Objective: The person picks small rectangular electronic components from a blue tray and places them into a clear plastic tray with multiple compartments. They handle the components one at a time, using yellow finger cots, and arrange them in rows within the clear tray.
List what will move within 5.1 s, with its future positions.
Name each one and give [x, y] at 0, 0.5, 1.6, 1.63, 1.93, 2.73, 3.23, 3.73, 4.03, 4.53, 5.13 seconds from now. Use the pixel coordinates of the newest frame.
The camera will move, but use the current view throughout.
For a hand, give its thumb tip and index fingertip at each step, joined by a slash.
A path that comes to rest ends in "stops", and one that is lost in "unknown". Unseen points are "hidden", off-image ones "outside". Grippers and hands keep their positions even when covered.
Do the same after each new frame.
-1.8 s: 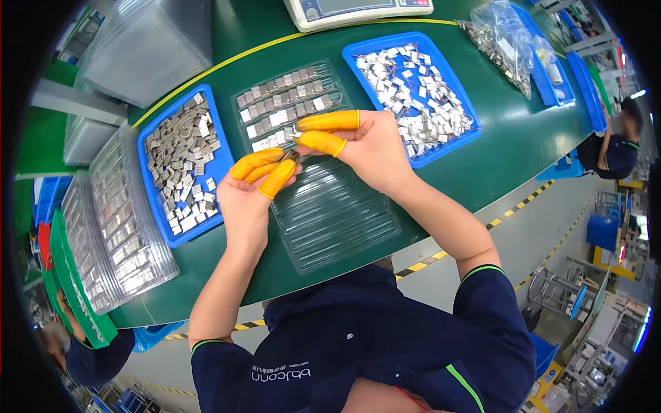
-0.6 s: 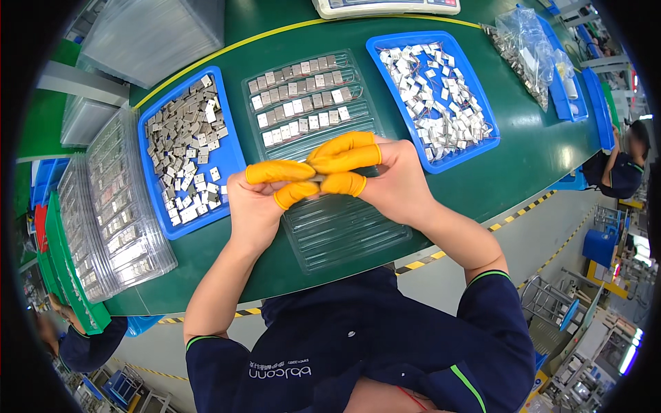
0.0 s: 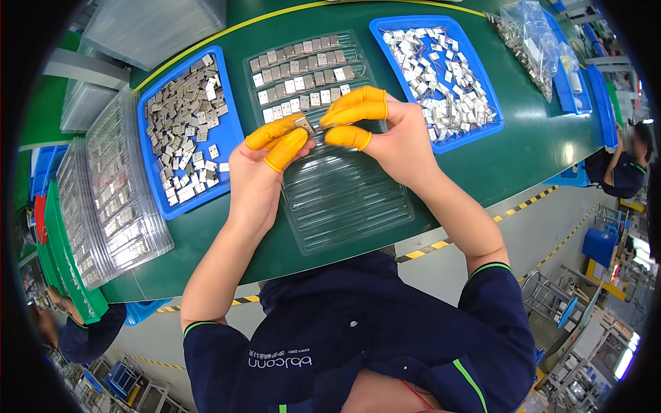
small metal connector shell: [305, 126] [321, 143] hidden hidden hidden hidden hidden hidden hidden hidden hidden
left hand: [298, 141]/[300, 122] [316, 161]/[316, 133] [328, 86]/[317, 57] [332, 103]/[323, 66] [344, 132]/[346, 87] [344, 136]/[348, 99] [360, 268]/[380, 211] [274, 162]/[267, 133] [210, 151]/[200, 138] [220, 154]/[212, 140] [283, 126]/[288, 100]
right hand: [333, 143]/[329, 111] [349, 160]/[338, 151] [380, 79]/[378, 68] [382, 78]/[381, 69] [379, 83]/[373, 74] [399, 81]/[378, 82] [445, 102]/[452, 83] [446, 70]/[452, 64] [450, 54]/[458, 50] [444, 47]/[445, 31] [343, 102]/[332, 86]

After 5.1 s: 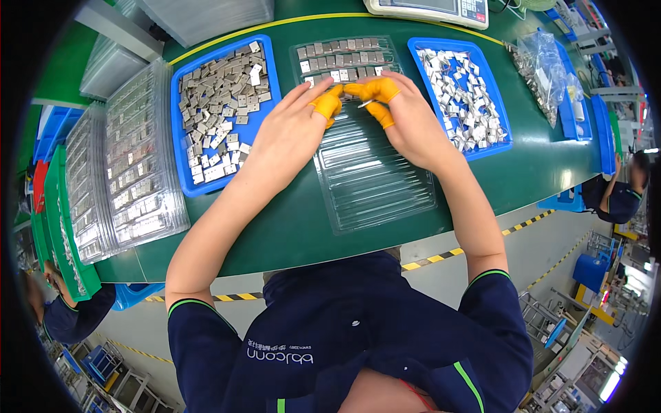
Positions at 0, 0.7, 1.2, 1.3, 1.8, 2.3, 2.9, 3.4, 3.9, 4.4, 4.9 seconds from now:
small metal connector shell: hidden hidden [305, 120] [313, 129] [318, 135] [332, 151] hidden hidden hidden hidden hidden
white connector insert: [365, 104] [362, 113] [401, 70] [379, 84] [333, 125] [339, 149] hidden hidden hidden hidden hidden
left hand: [323, 121]/[333, 98] [319, 122]/[327, 101] [301, 128]/[298, 109] [307, 136]/[305, 117] [309, 142]/[306, 124] [323, 165]/[321, 149] [252, 152]/[246, 127] [216, 183]/[191, 160] [209, 185]/[184, 162] unknown
right hand: [379, 108]/[371, 92] [373, 119]/[366, 104] [402, 81]/[404, 64] [385, 92]/[385, 75] [345, 131]/[341, 113] [348, 156]/[342, 140] [341, 127]/[341, 116] [329, 119]/[329, 112] [226, 155]/[212, 152] [241, 147]/[228, 148] [257, 151]/[240, 151]

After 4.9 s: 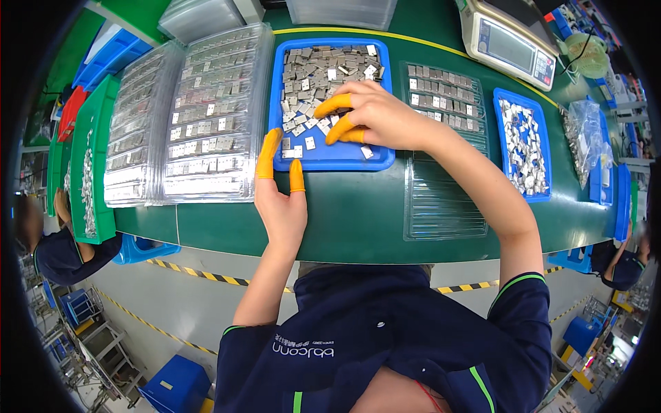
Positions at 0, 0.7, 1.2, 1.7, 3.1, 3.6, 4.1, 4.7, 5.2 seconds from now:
small metal connector shell: hidden hidden hidden [340, 83] [419, 134] [419, 141] [428, 148] [424, 139] [421, 133]
white connector insert: hidden hidden hidden hidden [439, 132] [434, 139] [437, 150] hidden hidden
left hand: [295, 166]/[274, 136] [313, 128]/[310, 99] [312, 87]/[310, 74] [338, 91]/[333, 75] [414, 143]/[411, 126] [417, 148]/[412, 130] [418, 154]/[420, 140] [355, 97]/[352, 73] [351, 127]/[353, 112]
right hand: [351, 146]/[334, 141] [507, 114]/[508, 98] [513, 146]/[518, 138] [533, 136]/[535, 128] [448, 142]/[447, 125] [445, 144]/[440, 130] [445, 154]/[436, 141] [437, 141]/[439, 134] [510, 140]/[515, 130]

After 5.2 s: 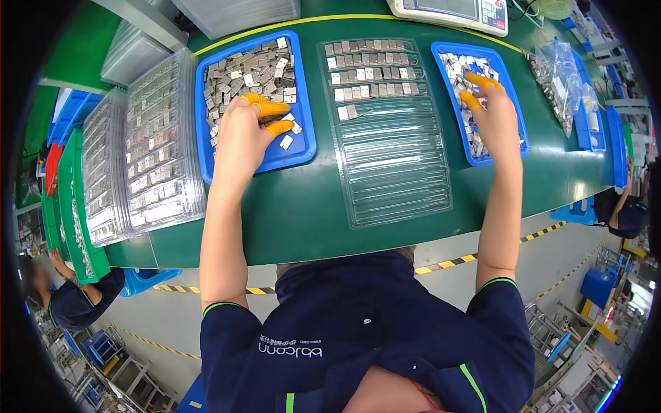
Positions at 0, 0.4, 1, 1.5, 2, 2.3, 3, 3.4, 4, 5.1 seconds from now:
small metal connector shell: hidden hidden [324, 101] [335, 104] [335, 106] [339, 113] hidden hidden [365, 110] [365, 110]
left hand: [279, 124]/[278, 109] [279, 122]/[281, 111] [307, 107]/[311, 89] [320, 115]/[324, 103] [319, 114]/[324, 102] [327, 121]/[329, 107] [335, 160]/[326, 140] [273, 148]/[265, 135] [289, 140]/[280, 128] [362, 169]/[353, 151]
right hand: [464, 96]/[468, 83] [473, 105]/[476, 92] [390, 83]/[390, 61] [358, 115]/[356, 100] [360, 116]/[361, 100] [355, 126]/[357, 106] [374, 143]/[378, 130] [372, 116]/[371, 107] [477, 121]/[478, 105] [388, 153]/[389, 140]

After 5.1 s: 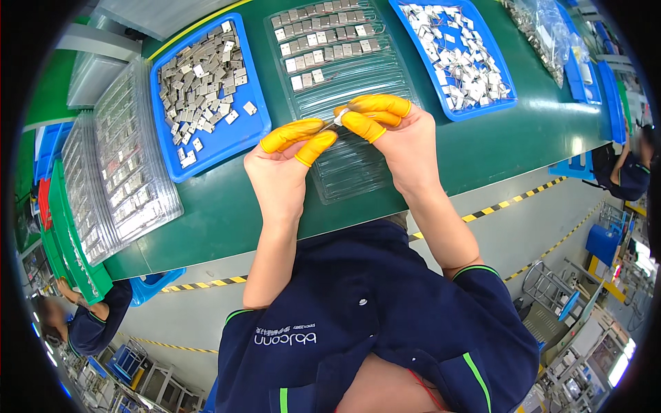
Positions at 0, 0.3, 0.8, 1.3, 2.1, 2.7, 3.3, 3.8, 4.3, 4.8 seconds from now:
small metal connector shell: [327, 127] [325, 126] [342, 162] [337, 127] [329, 73] stops
small metal connector shell: hidden hidden hidden hidden hidden [248, 102] [321, 121] [322, 121] [333, 129] [347, 146]
white connector insert: hidden hidden hidden hidden hidden hidden [334, 106] [342, 100] [346, 124] [360, 148]
left hand: [326, 140]/[314, 122] [323, 141]/[313, 124] [331, 171]/[326, 151] [228, 129]/[221, 114] [242, 106]/[235, 93] [251, 114]/[239, 94] [313, 131]/[304, 112] [314, 133]/[307, 114] [326, 142]/[318, 125] [339, 156]/[334, 136]
right hand: [348, 118]/[350, 104] [340, 129]/[341, 113] [349, 166]/[340, 149] [341, 77]/[340, 65] [438, 54]/[437, 41] [448, 46]/[451, 30] [350, 108]/[340, 95] [351, 111]/[347, 89] [360, 126]/[355, 110] [362, 155]/[353, 134]

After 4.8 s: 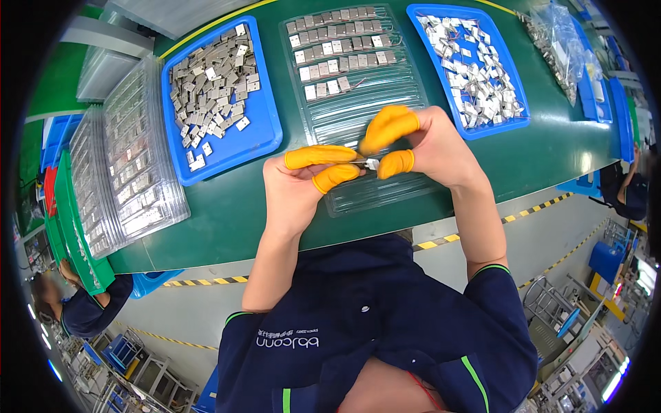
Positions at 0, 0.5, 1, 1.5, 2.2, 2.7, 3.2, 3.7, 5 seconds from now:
small metal connector shell: [358, 162] [347, 156] [351, 115] [355, 82] stops
small metal connector shell: hidden hidden hidden hidden [235, 107] [299, 114] [340, 119] [342, 128] hidden
white connector insert: hidden hidden hidden hidden hidden hidden [352, 107] [356, 120] hidden
left hand: [350, 170]/[346, 149] [338, 168]/[334, 146] [235, 133]/[227, 119] [244, 129]/[233, 120] [234, 120]/[227, 100] [288, 121]/[284, 96] [333, 134]/[328, 115] [335, 142]/[326, 123] [223, 128]/[215, 113]
right hand: [373, 172]/[365, 149] [355, 164]/[351, 146] [374, 84]/[373, 74] [468, 62]/[471, 51] [461, 89]/[465, 75] [459, 56]/[462, 40] [358, 116]/[359, 98] [363, 132]/[362, 117] [378, 88]/[379, 79]

